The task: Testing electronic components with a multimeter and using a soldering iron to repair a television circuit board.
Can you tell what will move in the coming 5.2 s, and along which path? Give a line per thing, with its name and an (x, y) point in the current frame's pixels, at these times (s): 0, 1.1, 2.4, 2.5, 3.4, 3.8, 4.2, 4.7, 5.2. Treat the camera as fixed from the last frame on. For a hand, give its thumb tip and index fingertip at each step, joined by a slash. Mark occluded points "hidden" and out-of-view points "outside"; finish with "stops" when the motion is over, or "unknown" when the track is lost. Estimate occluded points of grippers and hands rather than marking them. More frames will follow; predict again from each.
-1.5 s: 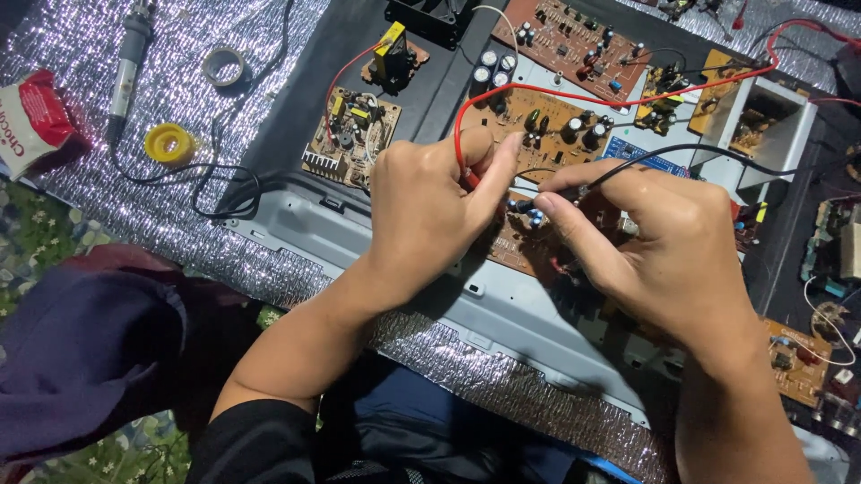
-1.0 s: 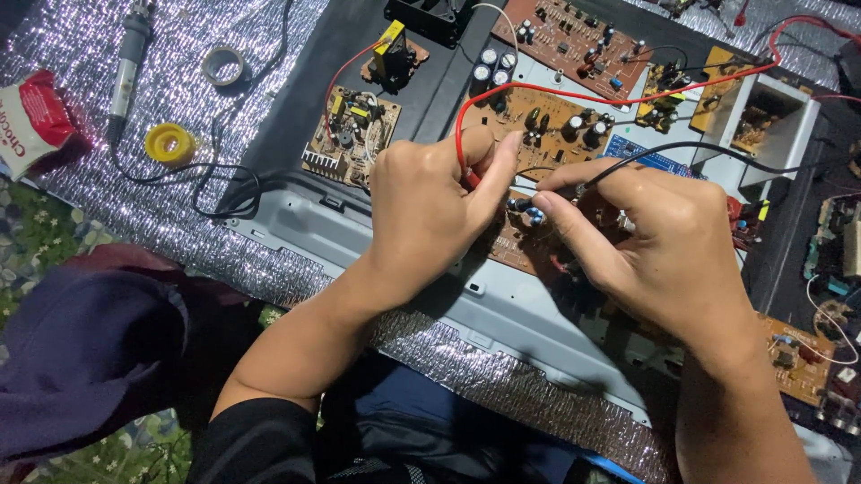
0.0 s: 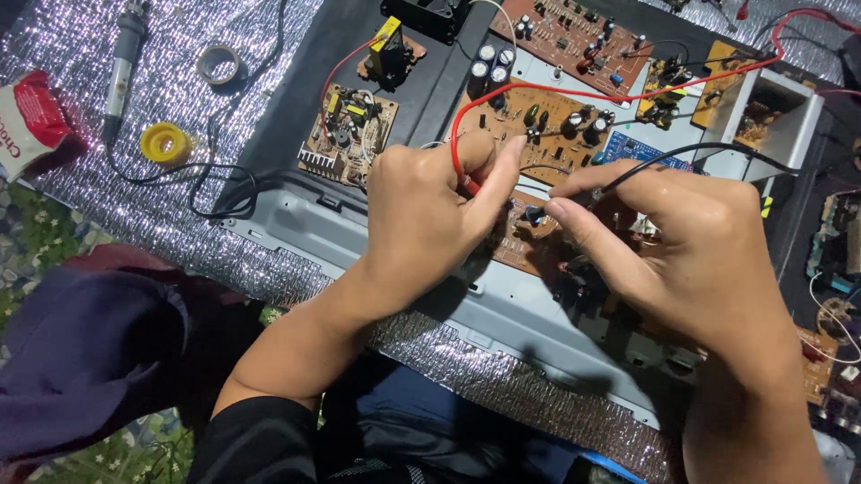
red multimeter probe: (471, 186) (491, 206) (491, 204) (491, 205) (482, 199) stops
black multimeter probe: (568, 203) (567, 224) stops
left hand: (515, 144)/(456, 198) (540, 173)/(490, 215) (540, 170)/(488, 213) (541, 171)/(490, 214) (529, 163)/(471, 207) (533, 170)/(469, 213) stops
right hand: (558, 206)/(567, 200) (561, 234)/(574, 231) (562, 232)/(610, 252) (559, 233)/(620, 256) (553, 232)/(553, 220) (552, 233)/(558, 224) (555, 232)/(567, 233) stops

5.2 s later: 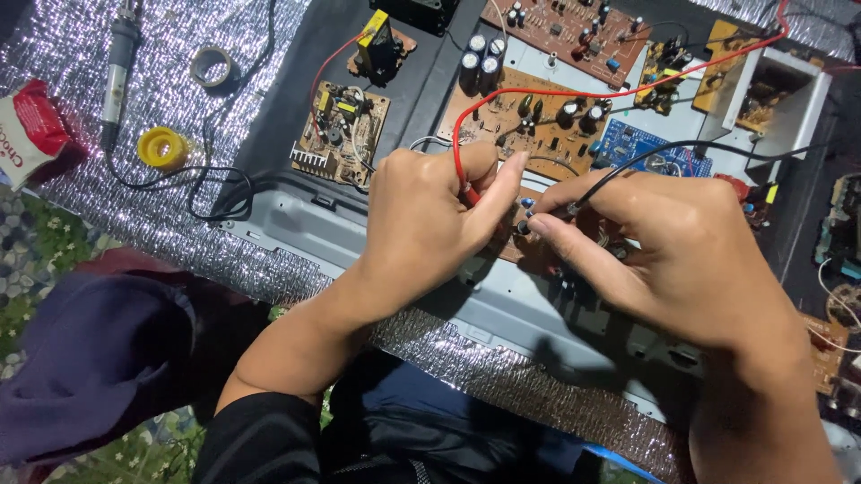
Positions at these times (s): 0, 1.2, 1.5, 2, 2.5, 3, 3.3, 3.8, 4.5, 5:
red multimeter probe: (472, 198) (469, 193) (468, 195) (466, 194) (462, 190) (464, 192) (466, 193) (466, 193) (463, 189) (462, 178)
black multimeter probe: (553, 215) (535, 223) stops
left hand: (517, 157)/(463, 209) (504, 162)/(477, 202) (502, 162)/(473, 209) (502, 162)/(472, 205) (501, 154)/(456, 204) (504, 158)/(452, 205) (506, 157)/(456, 207) (505, 158)/(456, 210) (502, 153)/(459, 202) (501, 148)/(456, 199)
right hand: (543, 224)/(557, 225) (531, 238)/(529, 216) (531, 237)/(530, 216) (532, 235)/(533, 216) (525, 237)/(525, 218) (528, 237)/(527, 215) (527, 235)/(527, 216) (528, 237)/(530, 220) (524, 234)/(524, 214) (524, 239)/(530, 231)

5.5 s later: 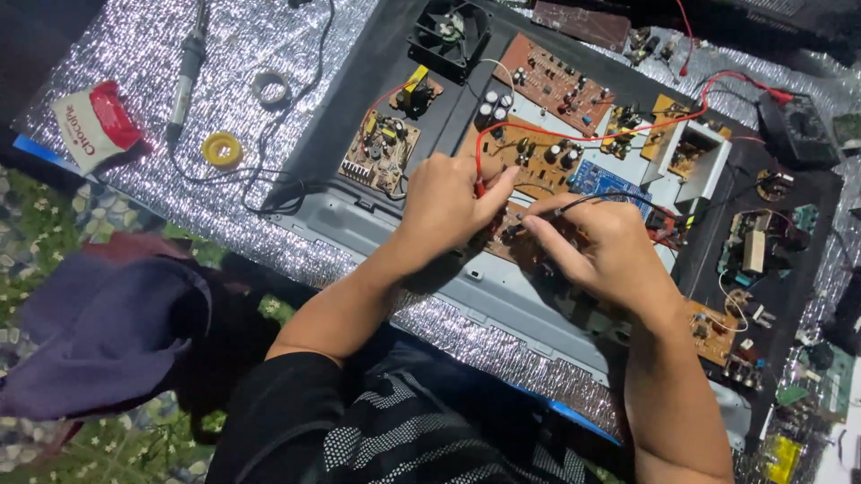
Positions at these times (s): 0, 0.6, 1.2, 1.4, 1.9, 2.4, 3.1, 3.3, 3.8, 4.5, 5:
right hand: (530, 221)/(531, 224) (526, 223)/(550, 250) (528, 223)/(527, 227) (528, 222)/(535, 234) (528, 215)/(522, 214) (529, 218)/(525, 220) (528, 218)/(529, 231) stops

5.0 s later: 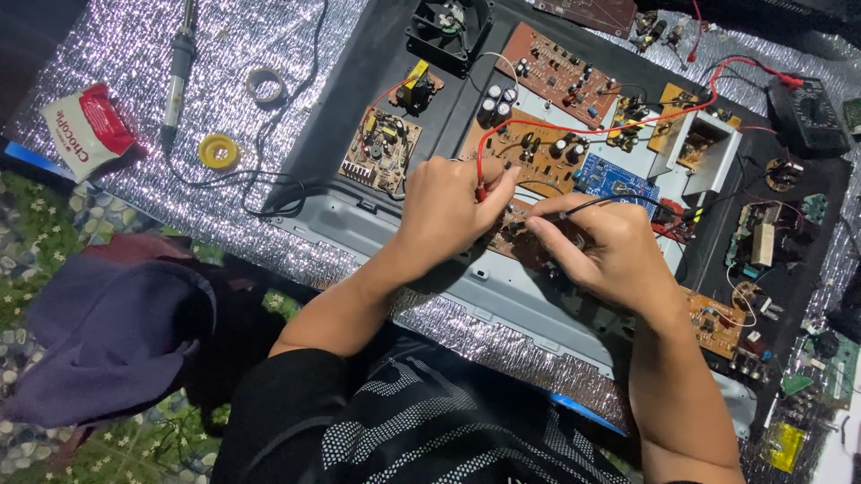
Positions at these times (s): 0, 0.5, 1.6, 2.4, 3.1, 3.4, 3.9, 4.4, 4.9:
right hand: (535, 218)/(539, 232) (532, 218)/(529, 222) (532, 218)/(526, 218) (532, 217)/(527, 219) (533, 217)/(524, 215) stops

